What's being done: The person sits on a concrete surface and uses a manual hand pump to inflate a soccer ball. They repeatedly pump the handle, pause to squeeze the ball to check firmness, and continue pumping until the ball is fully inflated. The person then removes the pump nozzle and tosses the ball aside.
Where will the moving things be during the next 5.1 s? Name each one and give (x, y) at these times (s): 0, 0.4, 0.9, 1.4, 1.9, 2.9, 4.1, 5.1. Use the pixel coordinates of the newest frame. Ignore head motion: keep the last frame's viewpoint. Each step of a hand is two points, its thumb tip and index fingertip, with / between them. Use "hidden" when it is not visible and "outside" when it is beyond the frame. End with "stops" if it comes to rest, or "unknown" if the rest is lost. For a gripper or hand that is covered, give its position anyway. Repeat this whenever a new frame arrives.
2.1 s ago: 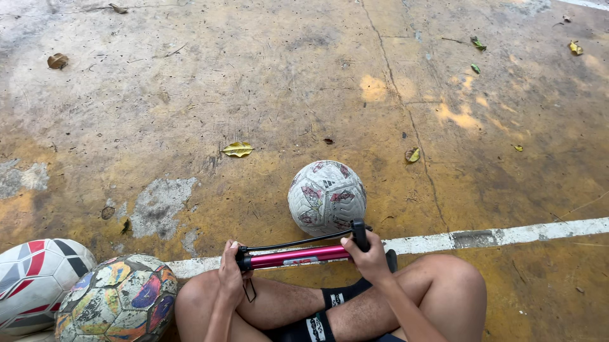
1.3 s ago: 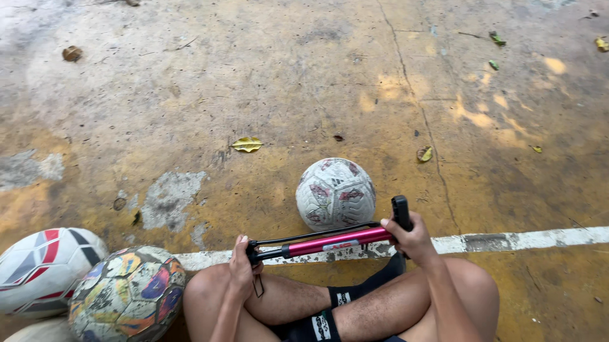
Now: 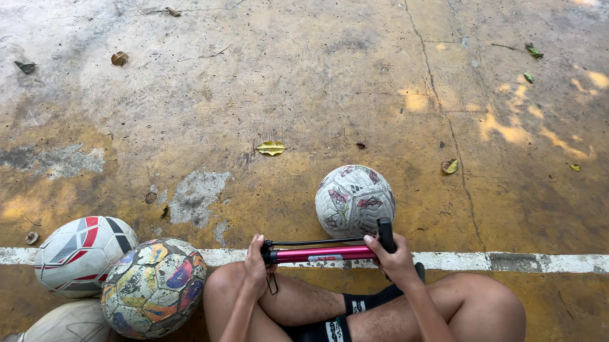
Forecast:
pink and black hand pump: (325, 254) (351, 252) (337, 254) (351, 251) (337, 255) (345, 253) (334, 253) (345, 254)
left hand: (260, 239)/(256, 234) (265, 235)/(266, 243) (261, 238)/(262, 244) stops
right hand: (367, 239)/(375, 248) (416, 240)/(420, 244) (390, 243)/(396, 250) (413, 237)/(419, 242) (392, 240)/(396, 250) (406, 231)/(411, 240) (385, 236)/(392, 246) (403, 236)/(409, 247)

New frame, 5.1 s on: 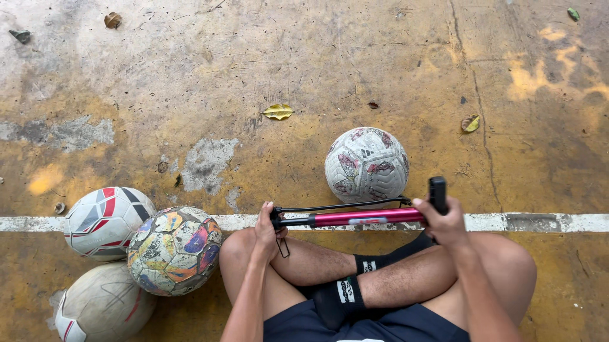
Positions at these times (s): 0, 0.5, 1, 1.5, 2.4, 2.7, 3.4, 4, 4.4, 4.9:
pink and black hand pump: (356, 218) (350, 219) (356, 215) (339, 219) (335, 220) (382, 215) (331, 221) (380, 213) (332, 219) (399, 214)
right hand: (417, 199)/(423, 210) (401, 203)/(407, 215) (417, 193)/(424, 207) (384, 203)/(392, 215) (378, 206)/(383, 217) (456, 197)/(466, 210) (373, 207)/(378, 218) (454, 195)/(466, 197) (375, 205)/(384, 217) (488, 198)/(503, 200)

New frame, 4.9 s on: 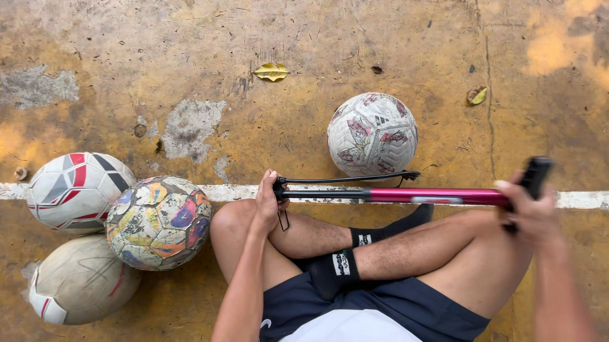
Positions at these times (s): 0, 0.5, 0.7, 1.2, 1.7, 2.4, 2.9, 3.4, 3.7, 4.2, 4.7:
pink and black hand pump: (404, 196) (338, 201) (367, 198) (354, 196) (345, 196) (349, 184) (381, 182) (352, 190) (343, 222) (340, 249) (332, 249)
white soccer ball with maroon markings: (372, 135) (372, 135) (372, 135) (372, 135) (372, 135) (372, 135) (372, 135) (372, 135) (372, 135) (372, 135) (349, 145)
left hand: (274, 174)/(274, 182) (274, 174)/(278, 184) (274, 173)/(276, 182) (269, 174)/(272, 183) (267, 173)/(271, 184) (274, 153)/(265, 149) (236, 162)/(236, 171) (279, 162)/(283, 172) (302, 216)/(284, 180) (296, 235)/(288, 199) (347, 161)/(313, 125)
right hand: (498, 182)/(513, 185) (386, 192)/(391, 200) (430, 184)/(446, 189) (411, 176)/(420, 186) (407, 180)/(414, 190) (405, 174)/(414, 182) (490, 165)/(501, 167) (405, 172)/(412, 184) (416, 205)/(398, 201) (401, 171)/(413, 135) (346, 159)/(364, 109)

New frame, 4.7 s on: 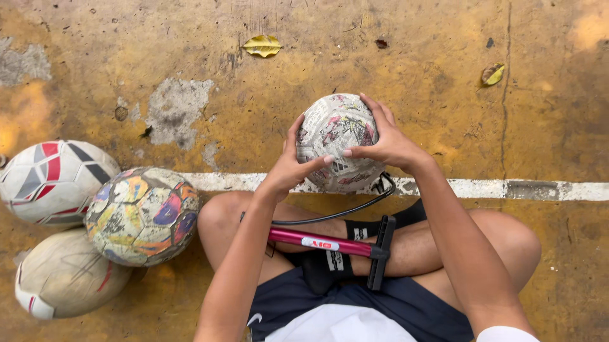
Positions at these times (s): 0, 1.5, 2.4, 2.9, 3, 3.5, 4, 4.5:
white soccer ball with maroon markings: (341, 143) (362, 85) (364, 118) (339, 142) (339, 137) (340, 104) (343, 115) (349, 119)
left hand: (338, 159)/(303, 114) (353, 118)/(354, 80) (337, 131)/(338, 96) (339, 155)/(291, 113) (343, 152)/(294, 111) (345, 121)/(295, 92) (345, 118)/(298, 96) (348, 122)/(307, 93)
right hand: (338, 155)/(361, 95) (347, 136)/(353, 88) (339, 136)/(339, 106) (342, 138)/(361, 95) (343, 140)/(368, 94) (345, 113)/(369, 76) (348, 116)/(376, 82) (355, 119)/(384, 88)

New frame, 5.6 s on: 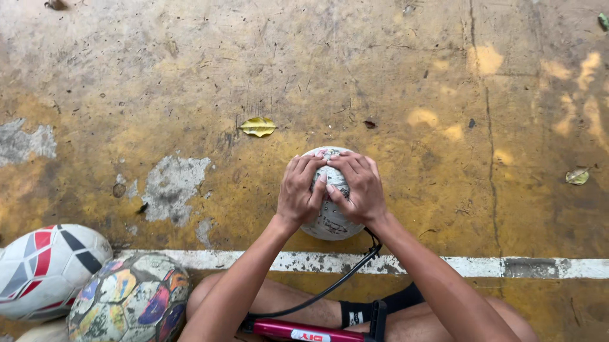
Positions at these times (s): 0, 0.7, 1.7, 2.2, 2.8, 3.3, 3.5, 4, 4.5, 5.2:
pink and black hand pump: (310, 333) (310, 333) outside outside (335, 336) (386, 326) (390, 317) (321, 295) (371, 294) (326, 296)
white soccer ball with maroon markings: (330, 193) (333, 216) (331, 249) stops
left hand: (327, 177)/(327, 163) (329, 220)/(316, 181) (245, 330)/(250, 318) (231, 309)/(230, 318) (262, 298)/(269, 299) (260, 287)/(259, 294) (259, 280)/(263, 291) (250, 275)/(259, 261) (252, 276)/(270, 276) (255, 277)/(252, 288)
right hand: (329, 189)/(328, 165) (333, 230)/(337, 187) (407, 317)/(407, 308) outside (392, 339)/(384, 337) (493, 325)/(491, 329) (500, 313)/(500, 316) (372, 279)/(379, 282) (473, 274)/(476, 279) (379, 280)/(388, 284)

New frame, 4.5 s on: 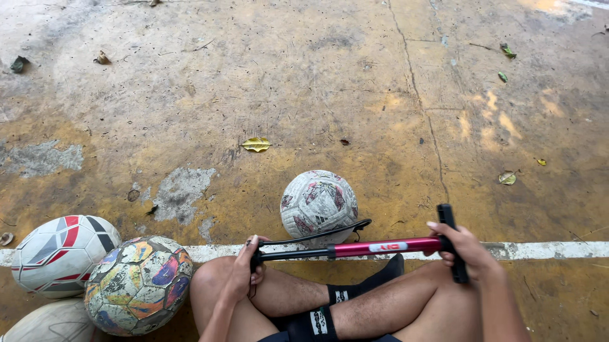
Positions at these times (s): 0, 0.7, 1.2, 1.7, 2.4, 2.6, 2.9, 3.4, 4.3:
pink and black hand pump: (352, 250) (316, 257) (341, 250) (309, 257) (332, 252) (314, 256) (311, 254) (342, 249) (368, 244)
left hand: (255, 237)/(269, 242) (256, 240)/(253, 252) (244, 238)/(256, 245) (248, 236)/(259, 244) (243, 237)/(253, 246) (244, 236)/(255, 245) (248, 235)/(259, 244) (245, 238)/(259, 246) (249, 232)/(263, 241)
right hand: (429, 225)/(433, 234) (359, 241)/(367, 247) (413, 232)/(425, 236) (355, 245)/(362, 253) (397, 236)/(404, 240) (361, 242)/(368, 248) (355, 239)/(359, 245) (411, 228)/(422, 233) (454, 223)/(467, 230)

